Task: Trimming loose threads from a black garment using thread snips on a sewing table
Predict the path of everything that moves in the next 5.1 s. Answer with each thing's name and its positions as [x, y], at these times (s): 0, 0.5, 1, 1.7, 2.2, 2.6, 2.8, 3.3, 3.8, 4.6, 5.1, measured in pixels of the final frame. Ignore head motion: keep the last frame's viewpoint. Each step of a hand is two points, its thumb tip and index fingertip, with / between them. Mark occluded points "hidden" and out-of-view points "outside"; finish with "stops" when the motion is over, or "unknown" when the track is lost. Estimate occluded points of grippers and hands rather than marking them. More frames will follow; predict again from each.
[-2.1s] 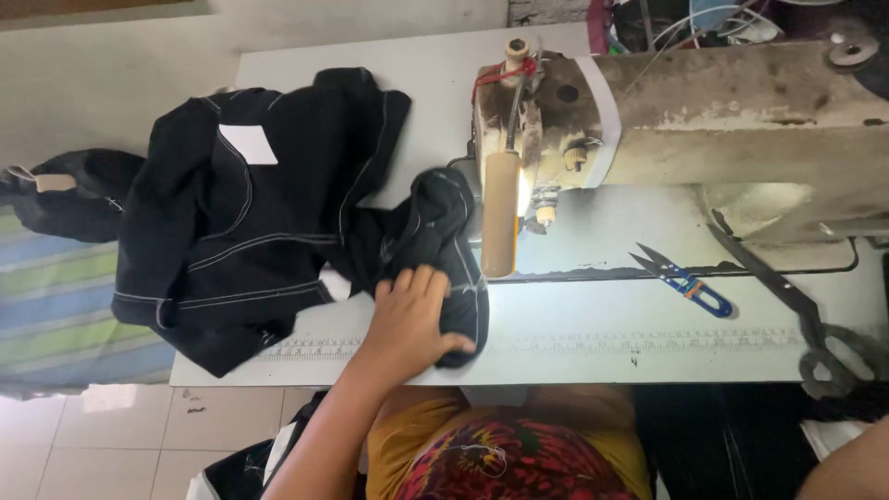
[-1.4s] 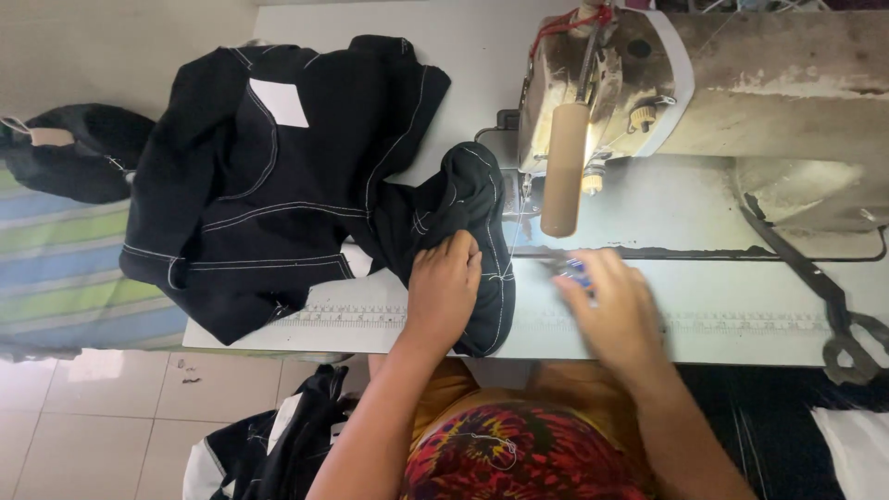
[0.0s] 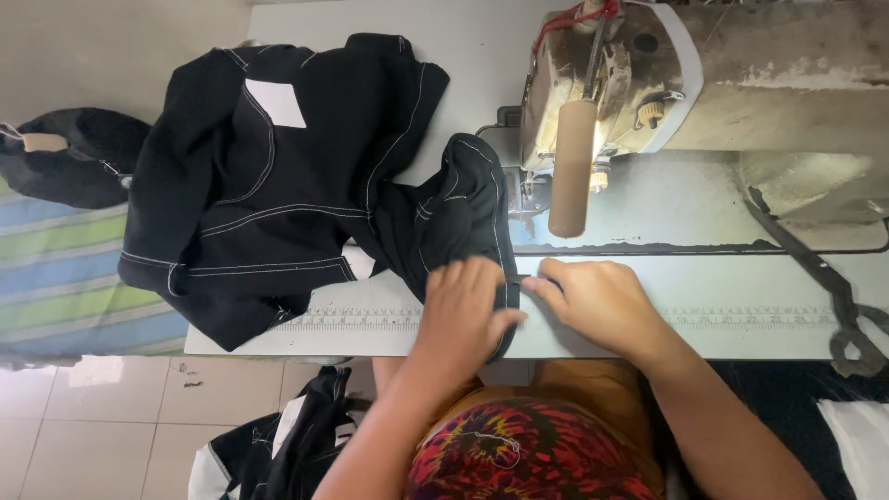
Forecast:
black hooded garment with white print and stitching: [306, 194] [306, 198] [318, 197] [318, 202] [317, 207] [319, 201] [316, 201] [318, 200] [316, 206] [323, 197] [346, 213]
blue thread snips: [528, 282] [545, 251] [528, 264] [533, 273] [540, 276] [528, 273] [537, 280] [541, 266] [584, 297] [574, 294] [718, 269]
left hand: [521, 321]/[501, 285] [493, 308]/[493, 318] [464, 267]/[469, 272] [470, 270]/[474, 276] [463, 270]/[466, 273] [466, 269]/[471, 273] [463, 270]/[469, 273] [471, 272]/[473, 276] [500, 290]/[495, 291] [552, 270]/[537, 270] [390, 176]/[349, 130]
right hand: [533, 278]/[549, 286] [550, 258]/[557, 269] [513, 267]/[525, 275] [494, 281]/[510, 242] [529, 282]/[543, 280] [513, 276]/[528, 282] [525, 287]/[541, 287] [501, 282]/[525, 240] [593, 318]/[554, 304] [571, 304]/[581, 292] [556, 304]/[566, 259]

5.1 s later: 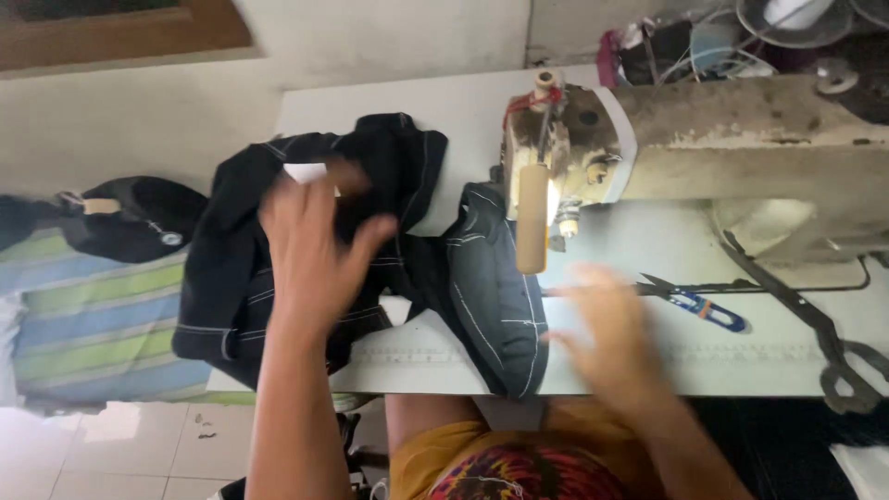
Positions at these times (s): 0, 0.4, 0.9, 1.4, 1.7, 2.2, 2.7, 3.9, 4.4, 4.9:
black hooded garment with white print and stitching: [354, 253] [296, 247] [357, 249] [359, 249] [342, 246] [344, 239] [329, 256] [351, 235] [347, 238] [347, 246]
left hand: [390, 221]/[358, 186] [249, 91]/[235, 122] [248, 397]/[244, 376] [425, 368]/[406, 326] [389, 362]/[393, 334] [378, 351]/[375, 321] [432, 185]/[432, 173] [505, 261]/[492, 233] [498, 258]/[499, 255] [498, 283]/[496, 244]
right hand: [545, 335]/[551, 293] [457, 319]/[407, 302] [493, 246]/[502, 259] [482, 429]/[468, 423] [426, 366]/[405, 347] [458, 300]/[449, 300] [377, 456]/[421, 449] [510, 323]/[503, 285] [507, 321]/[499, 288] [545, 235]/[554, 240]

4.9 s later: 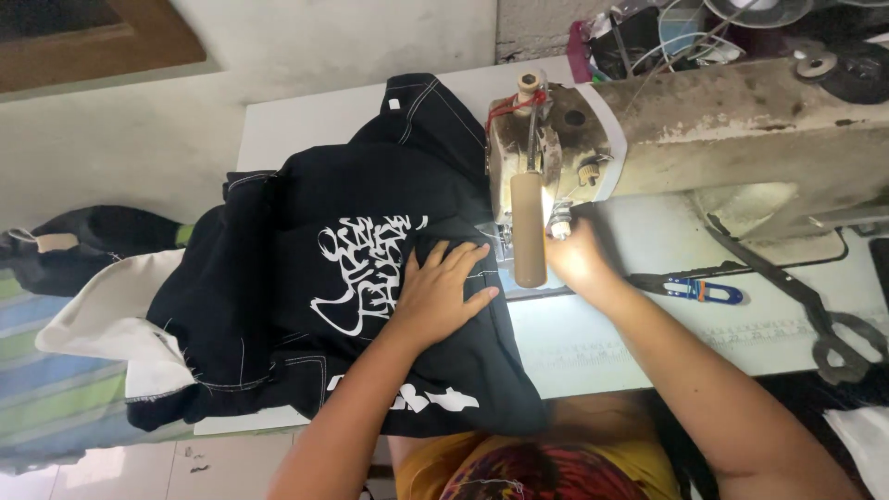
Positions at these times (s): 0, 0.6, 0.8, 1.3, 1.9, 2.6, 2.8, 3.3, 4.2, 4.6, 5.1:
black hooded garment with white print and stitching: [331, 271] [350, 242] [353, 237] [356, 232] [356, 230] [356, 230] [354, 228] [364, 235] [360, 233] [355, 254] [350, 249]
left hand: [491, 291]/[485, 250] [507, 265]/[496, 223] [510, 257]/[497, 221] [510, 255]/[495, 219] [506, 255]/[497, 214] [513, 255]/[498, 213] [513, 254]/[497, 210] [514, 270]/[493, 231] [369, 326]/[379, 302] [531, 360]/[509, 355] [489, 348]/[509, 315]
right hand: [532, 235]/[542, 239] [544, 225]/[554, 212] [551, 235]/[555, 224] [549, 235]/[551, 242] [542, 233]/[540, 237] [537, 241]/[531, 240] [536, 241]/[528, 239] [541, 253]/[527, 247] [564, 283]/[511, 277] [529, 419]/[512, 418] [521, 424]/[519, 418]

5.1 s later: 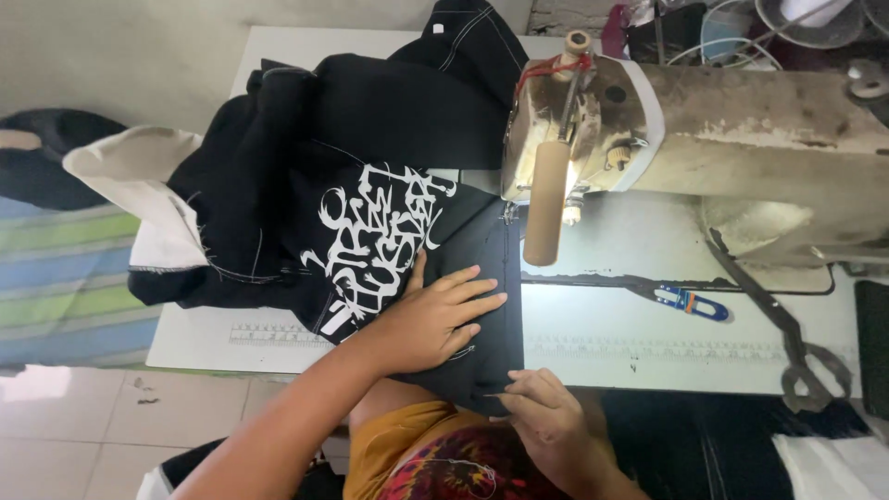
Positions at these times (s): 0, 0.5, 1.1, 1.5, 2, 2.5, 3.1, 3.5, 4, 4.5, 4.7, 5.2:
black hooded garment with white print and stitching: [347, 201] [344, 184] [349, 161] [349, 161] [354, 159] [353, 226] [347, 211] [350, 203] [350, 204] [346, 206] [346, 206] [342, 200]
left hand: [478, 329]/[503, 298] [473, 284]/[501, 264] [468, 226]/[457, 222] [398, 259]/[427, 199] [388, 223]/[382, 208] [512, 341]/[494, 329] [495, 332]/[518, 294] [493, 306]/[517, 278] [492, 305]/[515, 270] [494, 308]/[517, 275] [499, 309]/[518, 277] [487, 299]/[512, 279]
right hand: [497, 410]/[497, 403] [514, 359]/[498, 362] [506, 320]/[502, 314] [500, 300]/[495, 277] [512, 287]/[505, 271] [520, 442]/[513, 449] [502, 431]/[510, 431] [520, 405]/[518, 404] [527, 369]/[502, 340] [509, 402]/[493, 378] [518, 393]/[504, 387] [522, 373]/[506, 376]

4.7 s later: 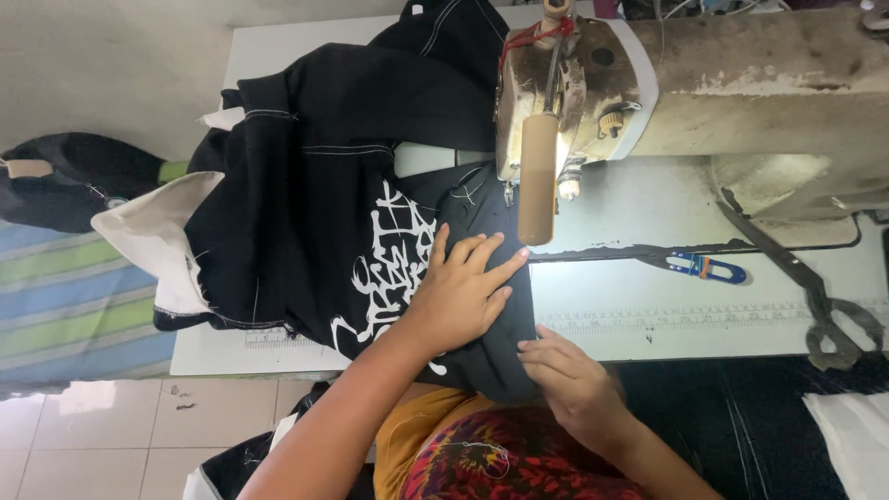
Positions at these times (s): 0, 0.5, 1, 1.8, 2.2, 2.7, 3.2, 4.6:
black hooded garment with white print and stitching: [343, 201] [338, 196] [333, 186] [346, 203] [343, 213] [337, 189] [345, 179] [353, 215]
left hand: [507, 291]/[524, 256] [494, 282]/[518, 260] [480, 297]/[477, 285] [531, 343]/[509, 339] [501, 324]/[519, 286] [489, 276]/[513, 252] [461, 325]/[488, 283] [511, 307]/[525, 266]
right hand: [532, 373]/[518, 369] [535, 353]/[519, 358] [525, 324]/[521, 327] [512, 405]/[519, 422] [506, 419]/[517, 413] [502, 369]/[514, 369] [506, 339]/[509, 336] [513, 402]/[504, 392]

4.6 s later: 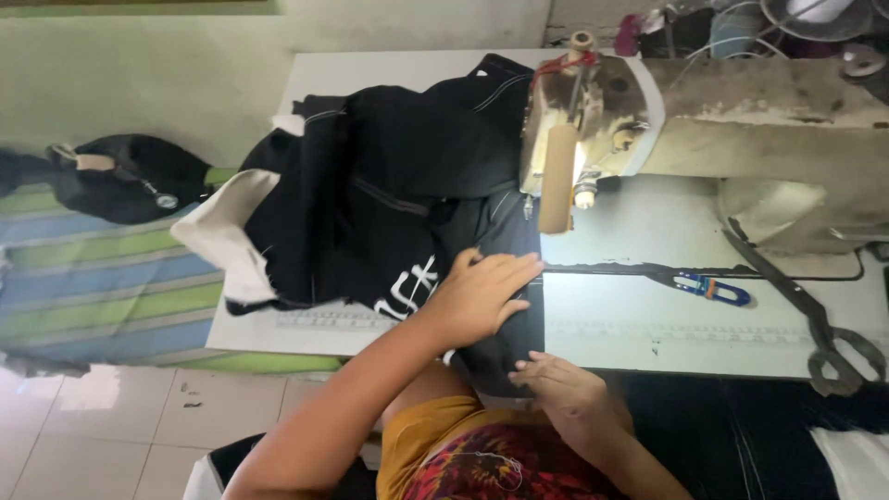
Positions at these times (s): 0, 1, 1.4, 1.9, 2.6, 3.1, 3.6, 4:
black hooded garment with white print and stitching: [389, 208] [386, 195] [390, 174] [382, 173] [372, 188] [370, 241] [366, 228] [371, 203]
left hand: [525, 304]/[540, 267] [509, 276]/[528, 252] [510, 248]/[529, 228] [432, 228]/[485, 224] [499, 363]/[469, 381] [509, 310]/[525, 271] [501, 278]/[525, 250] [507, 248]/[529, 242]
right hand: [521, 391]/[513, 380] [533, 343]/[510, 343] [533, 312]/[515, 314] [528, 292]/[506, 296] [498, 369]/[510, 306] [498, 425]/[520, 428] [503, 386]/[522, 385] [514, 343]/[521, 341]

